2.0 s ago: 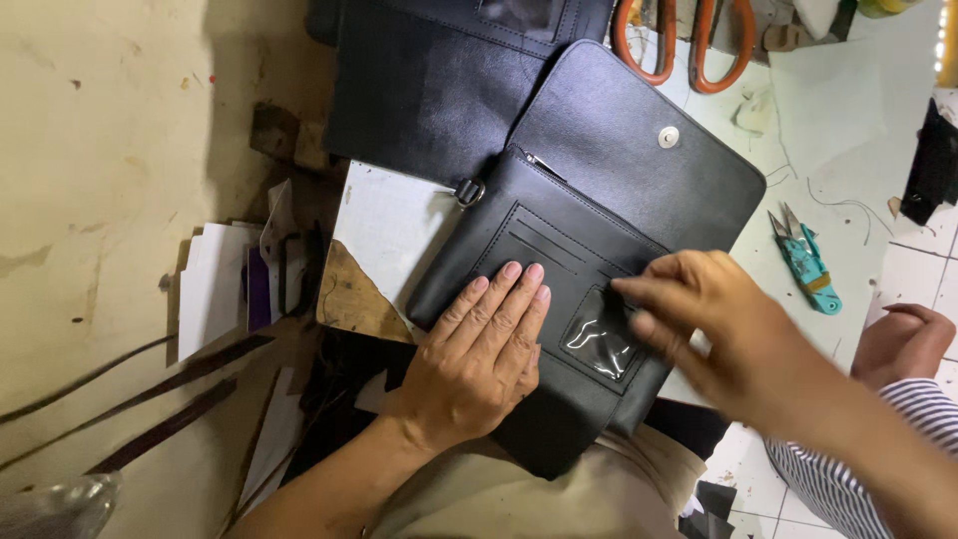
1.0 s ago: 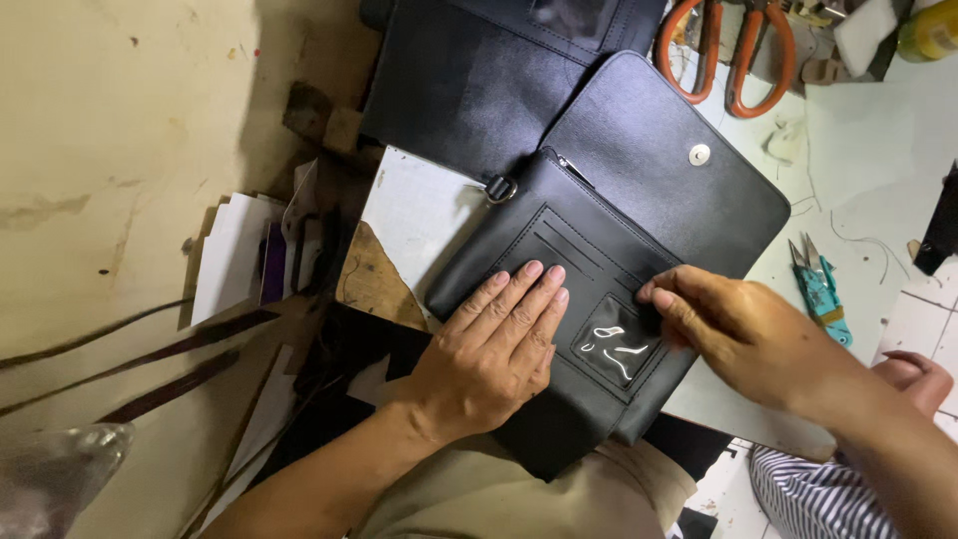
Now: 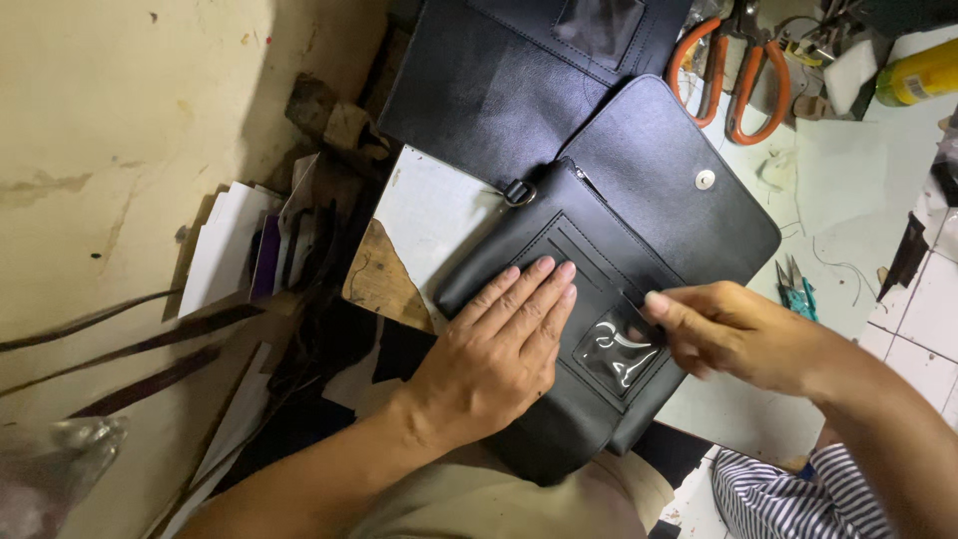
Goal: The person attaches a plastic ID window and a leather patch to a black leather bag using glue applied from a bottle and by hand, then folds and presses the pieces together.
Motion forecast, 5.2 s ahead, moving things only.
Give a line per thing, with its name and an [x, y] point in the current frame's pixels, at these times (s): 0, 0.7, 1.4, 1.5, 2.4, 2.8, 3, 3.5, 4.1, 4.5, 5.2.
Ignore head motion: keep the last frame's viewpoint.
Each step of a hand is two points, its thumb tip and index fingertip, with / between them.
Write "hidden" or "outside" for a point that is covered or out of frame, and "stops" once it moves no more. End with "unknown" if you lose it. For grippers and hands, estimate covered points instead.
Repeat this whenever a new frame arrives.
right hand: [651, 300]/[656, 356] [696, 297]/[603, 362] [632, 311]/[620, 409] [639, 310]/[625, 400] [603, 450]/[597, 362] [615, 453]/[613, 372] [600, 444]/[598, 362] [601, 447]/[608, 369] [608, 450]/[610, 372] [624, 436]/[639, 360] [711, 422]/[709, 386]

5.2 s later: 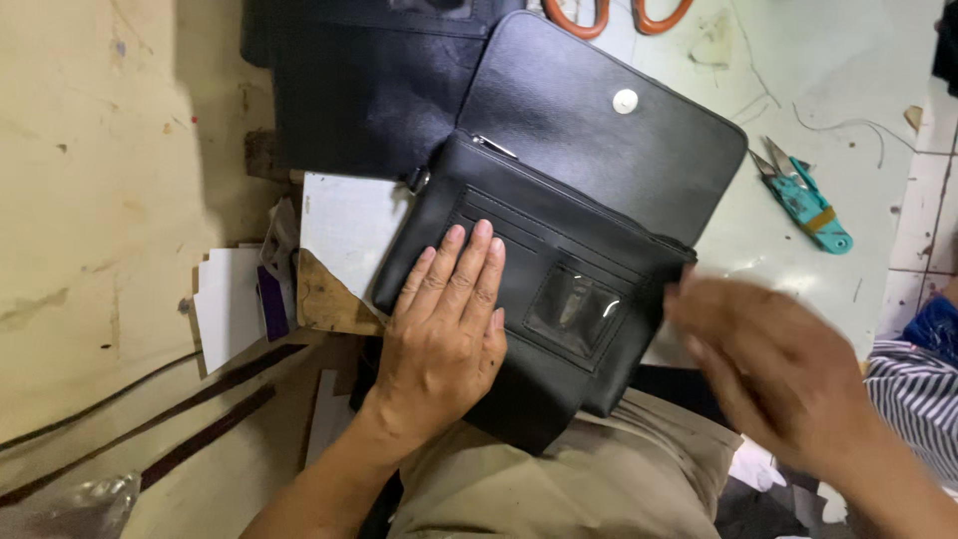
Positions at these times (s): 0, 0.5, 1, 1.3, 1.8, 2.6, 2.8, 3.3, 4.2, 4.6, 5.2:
black leather bag with ID window: [554, 222] [554, 222] [554, 222] [554, 222] [532, 226] [517, 167] [517, 167] [517, 164] [506, 160] [504, 155] [500, 169]
small translucent whitish rubber scrap: [711, 42] [711, 42] [711, 42] [711, 42] [711, 42] [621, 295] [611, 306] [607, 289] [601, 284] [655, 256] [715, 336]
left hand: [497, 313]/[501, 246] [496, 312]/[500, 246] [495, 311]/[497, 248] [538, 404]/[532, 306] [499, 425]/[516, 357] [530, 254]/[504, 262] [532, 253]/[510, 256] [534, 253]/[500, 260] [525, 240]/[499, 249] [527, 241]/[496, 254] [423, 361]/[425, 326]
right hand: [673, 360]/[662, 322] [643, 424]/[604, 374] [639, 423]/[595, 380] [635, 425]/[597, 379] [692, 372]/[651, 321] [670, 312]/[638, 288] [634, 325]/[607, 299] [626, 309]/[604, 291] [642, 285]/[616, 272] [671, 258]/[658, 255] [750, 347]/[741, 328]

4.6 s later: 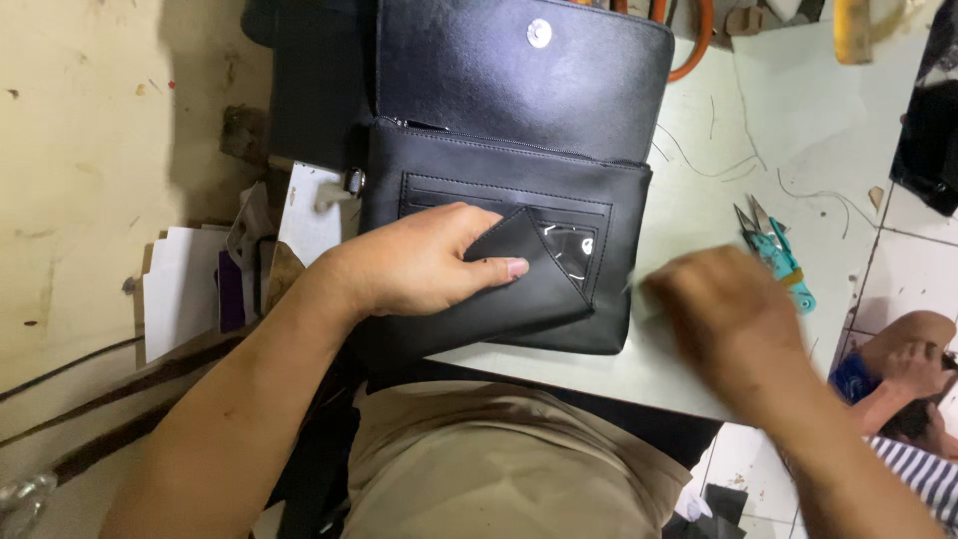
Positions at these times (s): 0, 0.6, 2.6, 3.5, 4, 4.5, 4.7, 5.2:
black leather bag with ID window: [509, 180] [509, 195] [536, 213] stops
small translucent whitish rubber scrap: [641, 296] [691, 380] [802, 267] [769, 157] stops
left hand: [525, 269]/[490, 277] [407, 381]/[413, 345] outside/[512, 474] [515, 503]/[541, 500] [282, 324]/[316, 279] [507, 263]/[534, 186] [463, 252]/[426, 161] [537, 273]/[534, 178]
right hand: [654, 300]/[643, 296] [722, 395]/[717, 377] [852, 272]/[858, 255] [675, 316]/[685, 252] [413, 510]/[396, 491] [562, 254]/[583, 169] [600, 274]/[629, 201] [590, 360]/[614, 279]

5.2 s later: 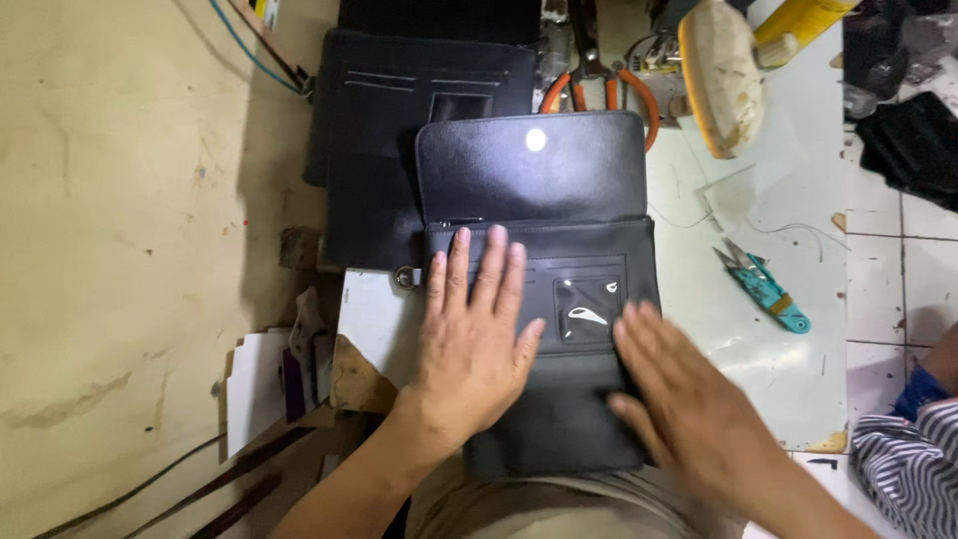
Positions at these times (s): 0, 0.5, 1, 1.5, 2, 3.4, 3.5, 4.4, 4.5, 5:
left hand: [548, 325]/[531, 247] [566, 326]/[573, 251] [496, 328]/[475, 256] [613, 386]/[614, 308] [613, 382]/[615, 307] [611, 390]/[609, 315] stops
right hand: [609, 396]/[615, 320] [611, 415]/[618, 352] [625, 340]/[636, 271] [613, 334]/[630, 270] [683, 373]/[632, 341] [645, 290]/[670, 267] [646, 324]/[671, 299] [658, 301]/[635, 278] [659, 326]/[634, 302] [665, 351]/[636, 329]

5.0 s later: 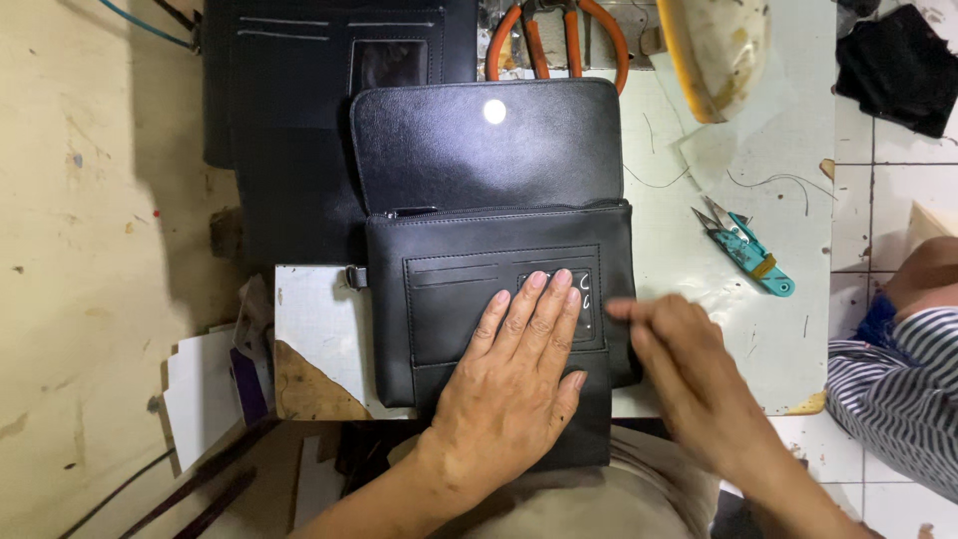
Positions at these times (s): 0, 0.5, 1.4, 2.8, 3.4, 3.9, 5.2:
left hand: [582, 376]/[577, 295] [584, 375]/[578, 295] [583, 376]/[576, 294] [585, 375]/[578, 294] [601, 315]/[599, 315] [411, 268]/[437, 270] [158, 418]/[186, 407]
right hand: [641, 332]/[610, 307] [651, 355]/[617, 333] [647, 337]/[614, 315] [641, 327]/[605, 313] [652, 317]/[635, 316] [648, 336]/[672, 288] [517, 528]/[512, 525]

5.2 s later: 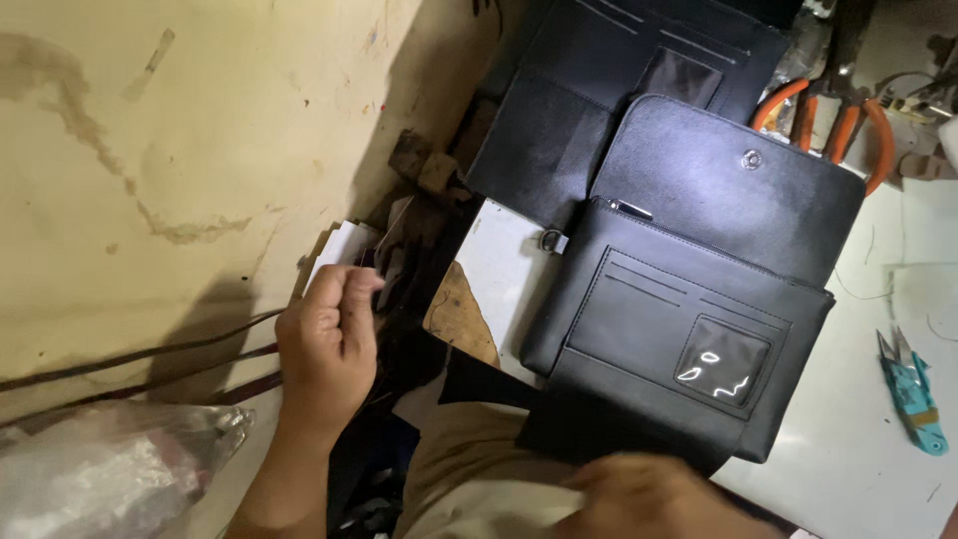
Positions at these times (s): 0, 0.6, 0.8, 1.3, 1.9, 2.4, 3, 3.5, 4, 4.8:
black leather bag with ID window: [696, 281] [696, 281] [696, 281] [696, 281] [696, 281] [696, 281] [681, 307] [710, 297] [705, 292] [699, 289]
left hand: [362, 278]/[376, 281] [550, 401]/[554, 360] [450, 405]/[419, 435] [538, 375]/[560, 348] [671, 453]/[672, 450] [502, 404]/[521, 370] [509, 406]/[607, 380] [603, 382]/[603, 371] [605, 345]/[557, 362] [617, 303]/[578, 310]
right hand: [591, 531]/[576, 527] [859, 461]/[838, 450] [927, 451]/[915, 444] [852, 467]/[858, 432] [793, 488]/[814, 442] [942, 512]/[923, 496] outside/[856, 530] [719, 484]/[773, 414] [728, 468]/[811, 422] [762, 361]/[809, 314]

